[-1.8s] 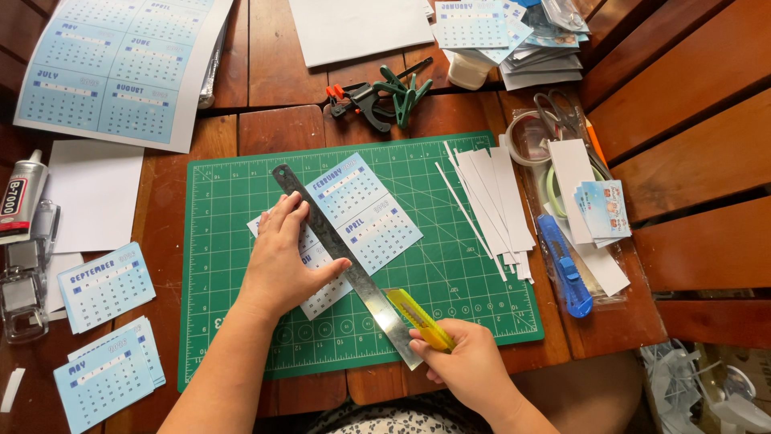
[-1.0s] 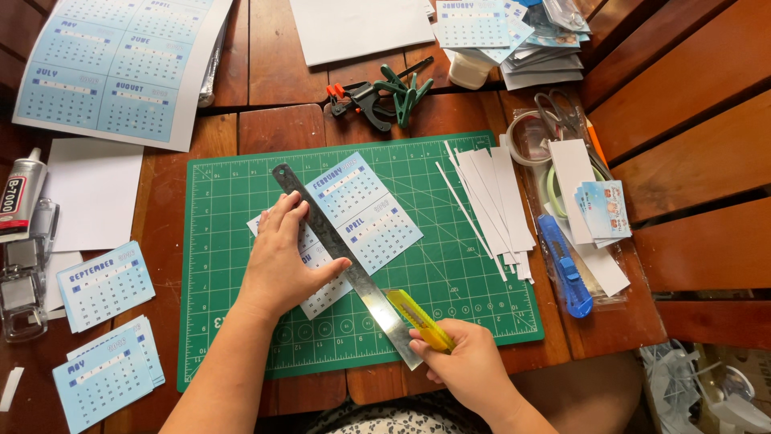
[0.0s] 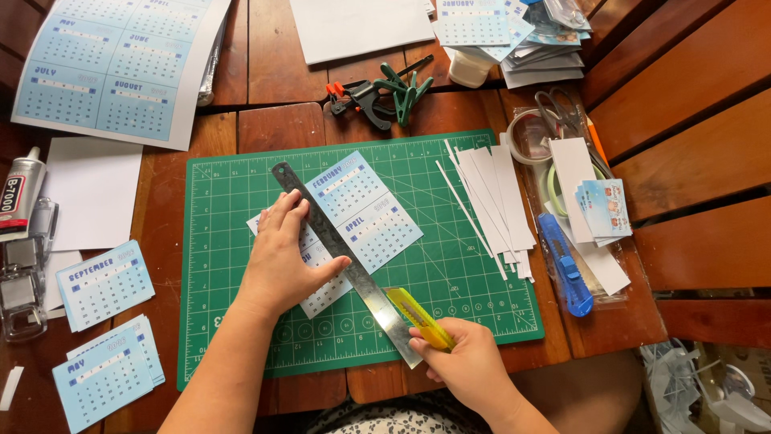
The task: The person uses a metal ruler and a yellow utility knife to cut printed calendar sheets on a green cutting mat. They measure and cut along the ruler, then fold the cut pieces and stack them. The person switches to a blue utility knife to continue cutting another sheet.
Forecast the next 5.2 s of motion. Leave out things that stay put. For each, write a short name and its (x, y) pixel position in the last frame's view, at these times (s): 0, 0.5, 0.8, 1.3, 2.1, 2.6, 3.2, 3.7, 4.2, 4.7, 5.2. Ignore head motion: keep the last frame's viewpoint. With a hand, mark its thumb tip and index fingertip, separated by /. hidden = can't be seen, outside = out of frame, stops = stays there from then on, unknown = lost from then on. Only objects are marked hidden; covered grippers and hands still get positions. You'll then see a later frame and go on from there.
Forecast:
yellow utility knife: (420, 319) (420, 320) (421, 320) (420, 320) (421, 320) (419, 321) (418, 321) (418, 318) (422, 273) (321, 202) (311, 201)
blue calendar sheet with March and April: (349, 228) (349, 228) (349, 228) (350, 228) (349, 228) (348, 228) (348, 228) (351, 227) (343, 226) (363, 202) (354, 204)
left hand: (346, 263)/(304, 203) (345, 263)/(305, 204) (345, 263)/(305, 205) (346, 264)/(305, 203) (345, 263)/(305, 204) (345, 263)/(306, 204) (344, 263)/(305, 203) (357, 278)/(303, 196) (357, 278)/(301, 195) (356, 273)/(304, 201) (327, 240)/(302, 203)
right hand: (413, 339)/(408, 335) (413, 340)/(409, 337) (414, 340)/(409, 336) (414, 339)/(408, 334) (413, 339)/(408, 335) (411, 342)/(407, 337) (411, 341)/(407, 338) (412, 340)/(407, 337) (420, 303)/(412, 278) (325, 214)/(318, 188) (320, 216)/(314, 190)

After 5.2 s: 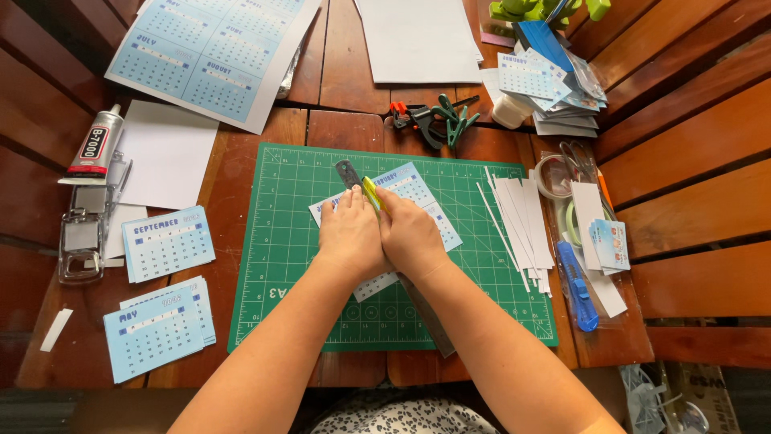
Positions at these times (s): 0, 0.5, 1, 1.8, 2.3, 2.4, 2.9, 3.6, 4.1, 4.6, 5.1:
metal ruler: (393, 258) (392, 257) (393, 258) (395, 253) (393, 254) (393, 255) (393, 253) (393, 253) (398, 258) (398, 257) (411, 234)
yellow utility knife: (375, 198) (373, 198) (375, 200) (392, 229) (403, 251) (406, 256) (419, 277) (428, 298) (501, 280) (425, 300) (447, 284)
blue calendar sheet with March and April: (418, 205) (419, 205) (417, 200) (406, 211) (405, 218) (405, 218) (401, 222) (401, 223) (401, 228) (391, 232) (386, 231)
left hand: (391, 232)/(368, 198) (389, 228)/(369, 198) (397, 259)/(367, 198) (403, 261)/(365, 197) (409, 267)/(367, 198) (409, 266)/(367, 199) (410, 271)/(369, 201) (409, 272)/(370, 202) (406, 260)/(374, 217) (361, 238)/(329, 193) (344, 206)/(337, 205)
right hand: (382, 211)/(377, 189) (379, 212)/(373, 189) (385, 215)/(375, 194) (405, 242)/(393, 219) (420, 270)/(406, 246) (422, 274)/(407, 250) (433, 298)/(421, 269) (445, 323)/(434, 289) (495, 304)/(488, 289) (428, 319)/(436, 299) (433, 317)/(433, 299)

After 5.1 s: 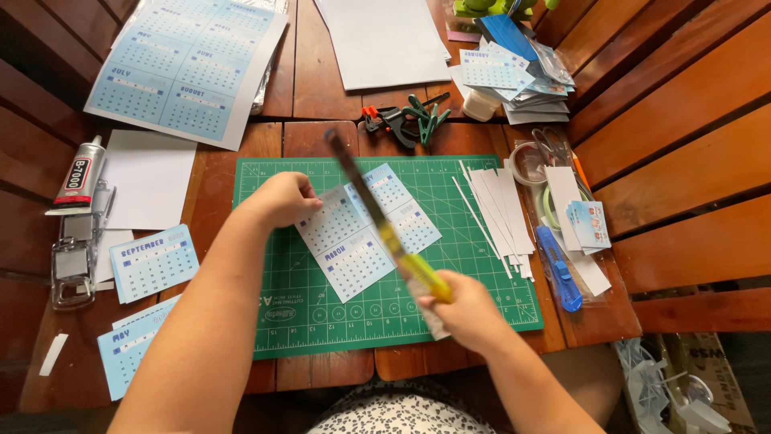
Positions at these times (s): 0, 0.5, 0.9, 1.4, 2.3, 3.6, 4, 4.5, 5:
metal ruler: (385, 231) (477, 227) (470, 223) (471, 230) stops
yellow utility knife: (425, 276) (495, 264) (493, 270) (517, 259) (437, 227) (432, 230) (411, 198) (374, 188) (507, 249)
blue calendar sheet with March and April: (365, 231) (383, 211) (393, 223) (394, 217) (375, 237) (372, 237) (361, 232) (353, 225) (365, 219)
left hand: (322, 211)/(315, 211) (355, 175)/(352, 162) (387, 215)/(355, 175) (370, 205)/(356, 201) (333, 239)/(335, 215) (337, 238)/(339, 224) (335, 235)/(322, 192) (325, 229)/(330, 219) (334, 234)/(336, 218)
right hand: (414, 310)/(413, 293) (493, 284)/(500, 264) (491, 286)/(497, 263) (487, 264)/(487, 245) (408, 245)/(415, 208) (398, 237)/(406, 224) (391, 221)/(400, 200) (381, 211)/(387, 179) (479, 271)/(505, 268)

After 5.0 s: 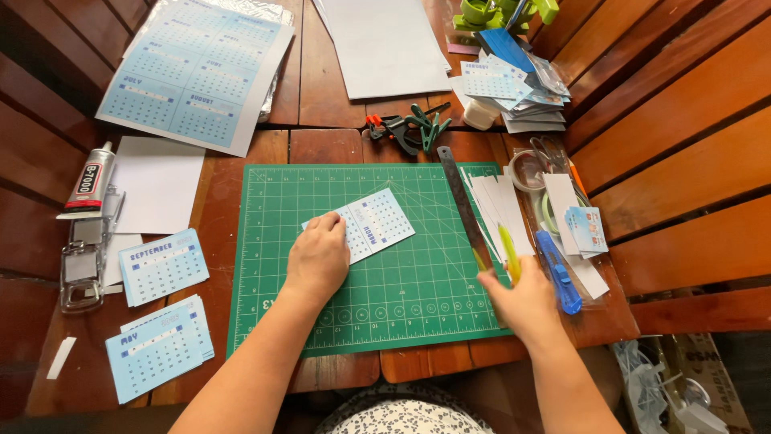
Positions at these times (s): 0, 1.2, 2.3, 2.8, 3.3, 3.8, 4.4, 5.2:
metal ruler: (471, 231) (378, 255) (366, 258) stops
yellow utility knife: (510, 253) (426, 291) (428, 305) stops
left hand: (340, 239)/(341, 224) (348, 234)/(340, 240) (359, 249)/(346, 215) stops
right hand: (483, 274)/(508, 272) (409, 319)/(410, 302) (412, 334)/(405, 319) (414, 334)/(410, 324) stops

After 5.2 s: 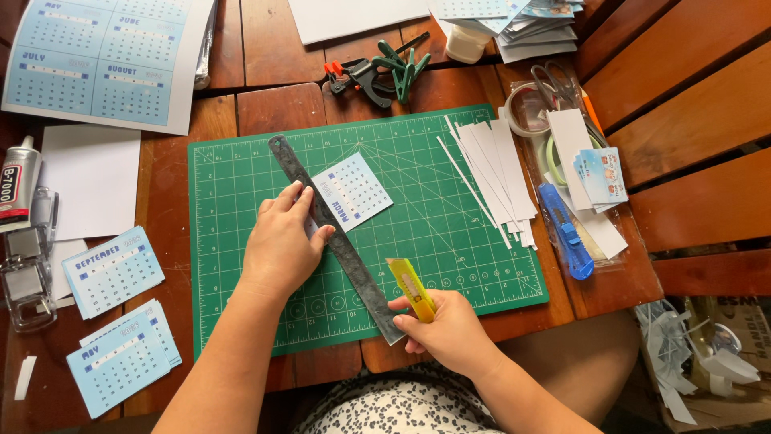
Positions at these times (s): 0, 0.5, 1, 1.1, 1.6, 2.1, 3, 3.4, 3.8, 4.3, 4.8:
yellow utility knife: (411, 291) (411, 290) (416, 288) (431, 278) (358, 198) (320, 189) (316, 198) (319, 205) (326, 218) (336, 234) (346, 247)
blue calendar sheet with March and April: (353, 192) (353, 191) (353, 192) (352, 192) (345, 192) (363, 179) (359, 183) (356, 185) (357, 186) (354, 189) (352, 191)
left hand: (329, 228)/(307, 190) (329, 227)/(306, 190) (331, 229)/(309, 192) (331, 231)/(310, 205) (333, 235)/(309, 192) (332, 229)/(314, 190) (324, 210)/(316, 197) (320, 214)/(313, 200) (329, 229)/(312, 197) (333, 233)/(309, 196) (334, 233)/(309, 199)
right hand: (395, 319)/(391, 310) (395, 319)/(390, 310) (397, 320)/(391, 309) (413, 311)/(408, 297) (359, 226)/(361, 185) (324, 207)/(322, 178) (323, 217)/(320, 193) (326, 227)/(323, 202) (337, 240)/(330, 217) (348, 261)/(340, 234) (362, 275)/(349, 248)

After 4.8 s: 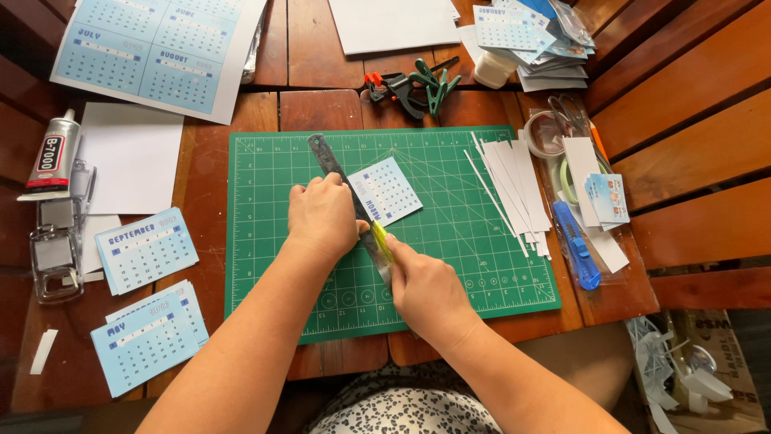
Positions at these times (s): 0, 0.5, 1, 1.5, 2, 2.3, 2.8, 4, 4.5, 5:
metal ruler: (366, 234) (368, 234) (371, 237) (371, 239) (369, 240) (370, 240) (361, 250) stops
yellow utility knife: (383, 242) (392, 254) (503, 187) (489, 191) stops
blue calendar sheet with March and April: (385, 192) (385, 193) (385, 192) (380, 193) (380, 188) (391, 183) (379, 188) (380, 200) (394, 213) (402, 197)
blue January and February calendar cards: hidden hidden hidden hidden hidden hidden (336, 219) (328, 218) (309, 219) (257, 180)
left hand: (366, 230)/(343, 197) (365, 230)/(343, 199) (362, 228)/(344, 190) (361, 227)/(344, 189) (361, 227)/(345, 190) (361, 227)/(345, 190) (358, 212)/(332, 176) (337, 241)/(307, 214) (299, 235)/(286, 208) (240, 205)/(220, 174)
right hand: (398, 269)/(387, 243) (410, 281)/(393, 254) (495, 193)/(498, 178) (398, 184)/(422, 164) (385, 178)/(393, 174) (402, 175)/(410, 168) (386, 192)/(400, 169) (382, 219)/(367, 174) (391, 223)/(388, 190) (424, 193)/(407, 184)

